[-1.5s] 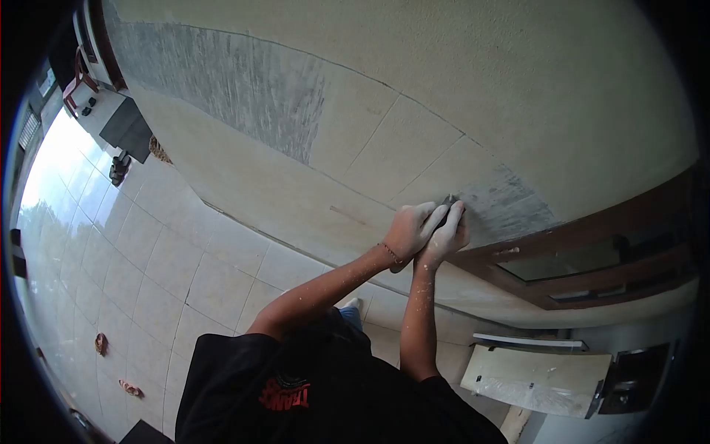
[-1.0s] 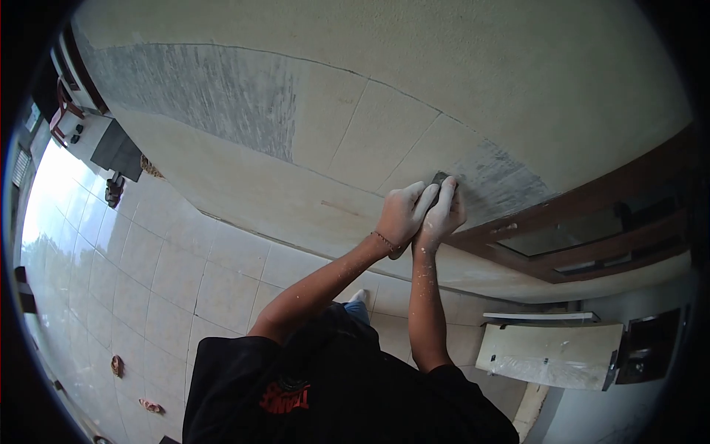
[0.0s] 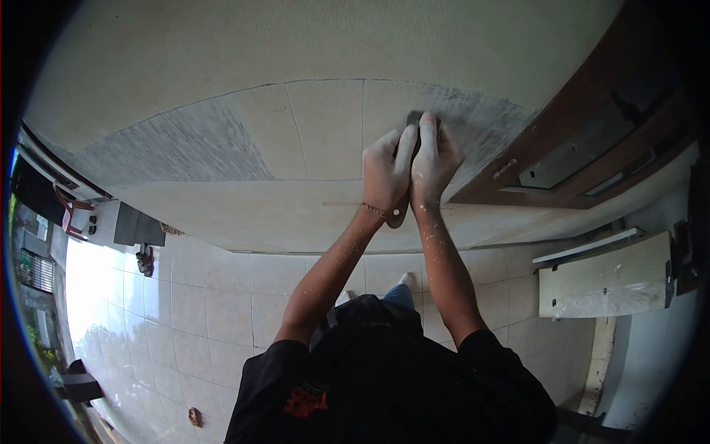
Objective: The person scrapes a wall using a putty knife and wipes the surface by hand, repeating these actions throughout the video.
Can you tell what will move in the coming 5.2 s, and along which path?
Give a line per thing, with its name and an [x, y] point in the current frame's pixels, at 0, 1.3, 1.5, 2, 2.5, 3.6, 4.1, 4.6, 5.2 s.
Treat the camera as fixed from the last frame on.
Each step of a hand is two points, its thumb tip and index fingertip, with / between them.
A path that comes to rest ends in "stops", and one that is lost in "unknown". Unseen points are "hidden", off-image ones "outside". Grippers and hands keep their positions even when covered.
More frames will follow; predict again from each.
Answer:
metal putty knife: [408, 166] [420, 149] [413, 168] [421, 147] [427, 261] [459, 257] [461, 252] [445, 251] [374, 239]
left hand: [411, 130]/[405, 149] [422, 116]/[418, 136] [415, 129]/[412, 151] [421, 104]/[419, 129] [318, 124]/[308, 121] [335, 170]/[293, 185] [323, 174]/[288, 187] [321, 241]/[332, 234] [374, 240]/[381, 240]
right hand: [431, 114]/[417, 132] [440, 100]/[427, 122] [429, 115]/[417, 133] [436, 87]/[427, 114] [421, 236]/[424, 246] [446, 242]/[448, 250] [449, 239]/[450, 245] [441, 242]/[442, 243] [378, 230]/[384, 223]

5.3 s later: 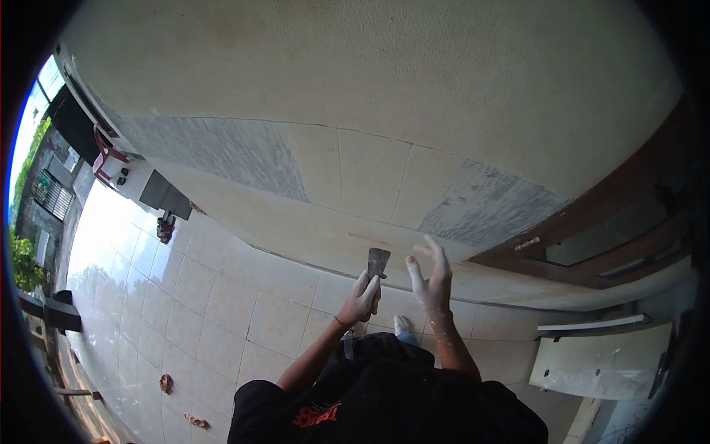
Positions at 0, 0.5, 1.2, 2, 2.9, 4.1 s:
metal putty knife: [373, 277] [363, 276] [398, 264] [417, 262] [412, 261] [416, 256]
left hand: [378, 278]/[384, 279] [368, 273]/[374, 279] [401, 256]/[401, 268] [409, 260]/[409, 270] stops
right hand: [413, 262]/[434, 243] [443, 220]/[508, 196] [423, 259]/[440, 248] [424, 250]/[418, 254] [419, 244]/[417, 254] [424, 237]/[420, 252]

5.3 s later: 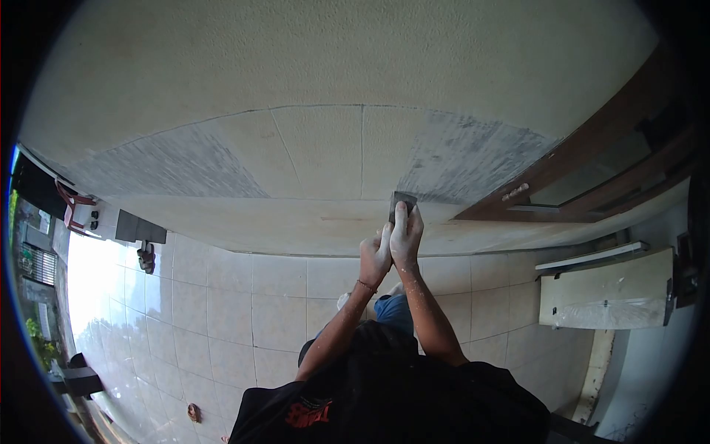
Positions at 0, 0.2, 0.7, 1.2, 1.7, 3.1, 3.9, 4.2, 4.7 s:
metal putty knife: [396, 224] [394, 229] [398, 222] [393, 231] [403, 215] [403, 215] [407, 212] [413, 206] [407, 222]
left hand: [388, 228]/[392, 247] [387, 228]/[390, 246] [388, 225]/[393, 247] [386, 228]/[392, 248] [395, 222]/[399, 244] [394, 214]/[400, 241] [397, 210]/[404, 241] [399, 202]/[407, 238] [400, 218]/[403, 251]
right hand: [401, 205]/[396, 218] [400, 207]/[397, 218] [402, 202]/[396, 214] [400, 207]/[394, 215] [408, 195]/[401, 207] [413, 187]/[405, 203] [416, 179]/[406, 191] [425, 173]/[414, 183] [416, 188]/[406, 200]

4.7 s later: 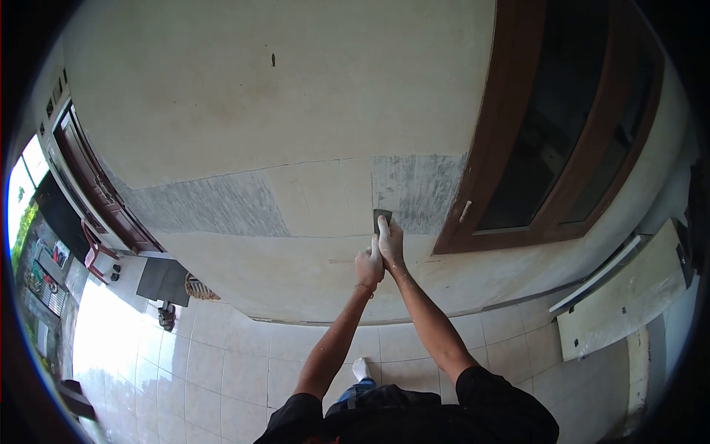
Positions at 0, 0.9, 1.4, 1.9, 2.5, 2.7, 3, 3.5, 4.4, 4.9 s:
metal putty knife: [380, 238] [382, 216] [381, 219] [380, 238] [381, 210] [381, 222] [381, 221] [385, 209] [386, 199] [383, 211]
left hand: [374, 234]/[381, 259] [376, 222]/[384, 248] [375, 224]/[384, 248] [374, 233]/[383, 257] [373, 213]/[383, 241] [375, 217]/[383, 244] [375, 214]/[383, 242] [378, 206]/[385, 233] [378, 197]/[386, 229] [378, 200]/[384, 229]
right hand: [382, 213]/[379, 224] [383, 199]/[379, 212] [383, 202]/[380, 216] [381, 212]/[376, 220] [381, 189]/[376, 200] [383, 195]/[377, 206] [383, 192]/[377, 203] [386, 182]/[382, 197] [387, 172]/[381, 188] [386, 178]/[381, 194]

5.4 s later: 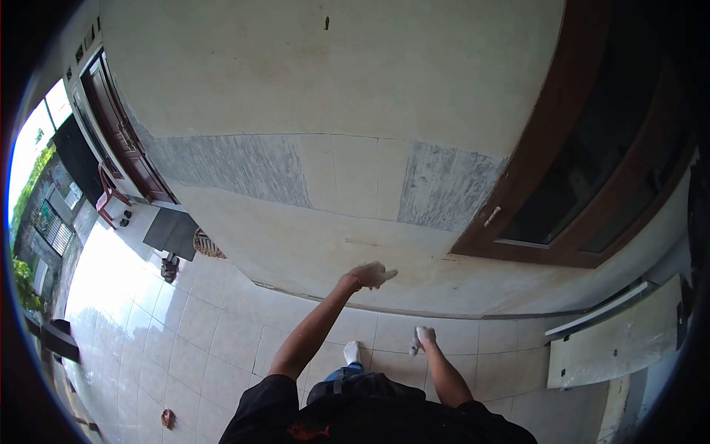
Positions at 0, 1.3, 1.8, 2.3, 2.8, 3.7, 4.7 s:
metal putty knife: [417, 341] [421, 392] [425, 395] [426, 334] [391, 273] [393, 244] [396, 235]
left hand: [395, 269]/[378, 274] [467, 213]/[474, 192] [437, 249]/[448, 227] [399, 299]/[396, 310] [391, 260]/[389, 268] [392, 232]/[390, 238] [393, 225]/[391, 232]
right hand: [417, 330]/[416, 335] [413, 387]/[417, 386] [423, 387]/[423, 387] [434, 320]/[431, 323] [400, 255]/[398, 260] [405, 226]/[401, 234] [407, 216]/[402, 225]

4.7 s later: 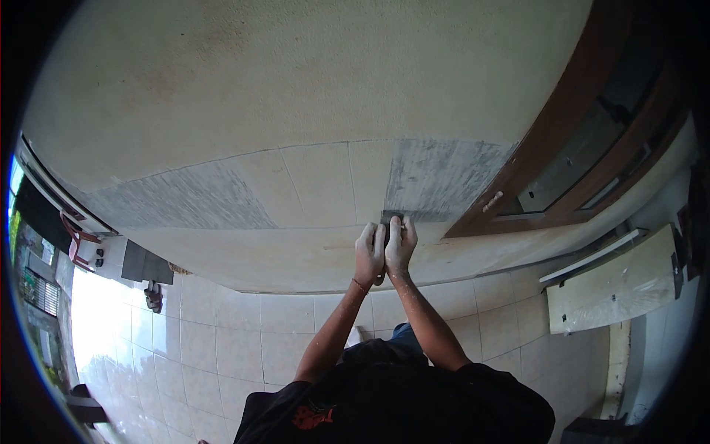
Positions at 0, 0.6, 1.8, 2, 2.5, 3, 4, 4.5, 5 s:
left hand: [383, 233]/[381, 240] [381, 234]/[380, 240] [384, 219]/[383, 225] [378, 233]/[379, 242] [379, 242]/[378, 252] [379, 240]/[377, 248] [381, 229]/[380, 239] stops
right hand: [396, 219]/[392, 230] [394, 222]/[390, 233] [399, 208]/[394, 218] [391, 225]/[386, 235] [390, 232]/[387, 245] [390, 230]/[385, 243] [393, 219]/[388, 234] stops

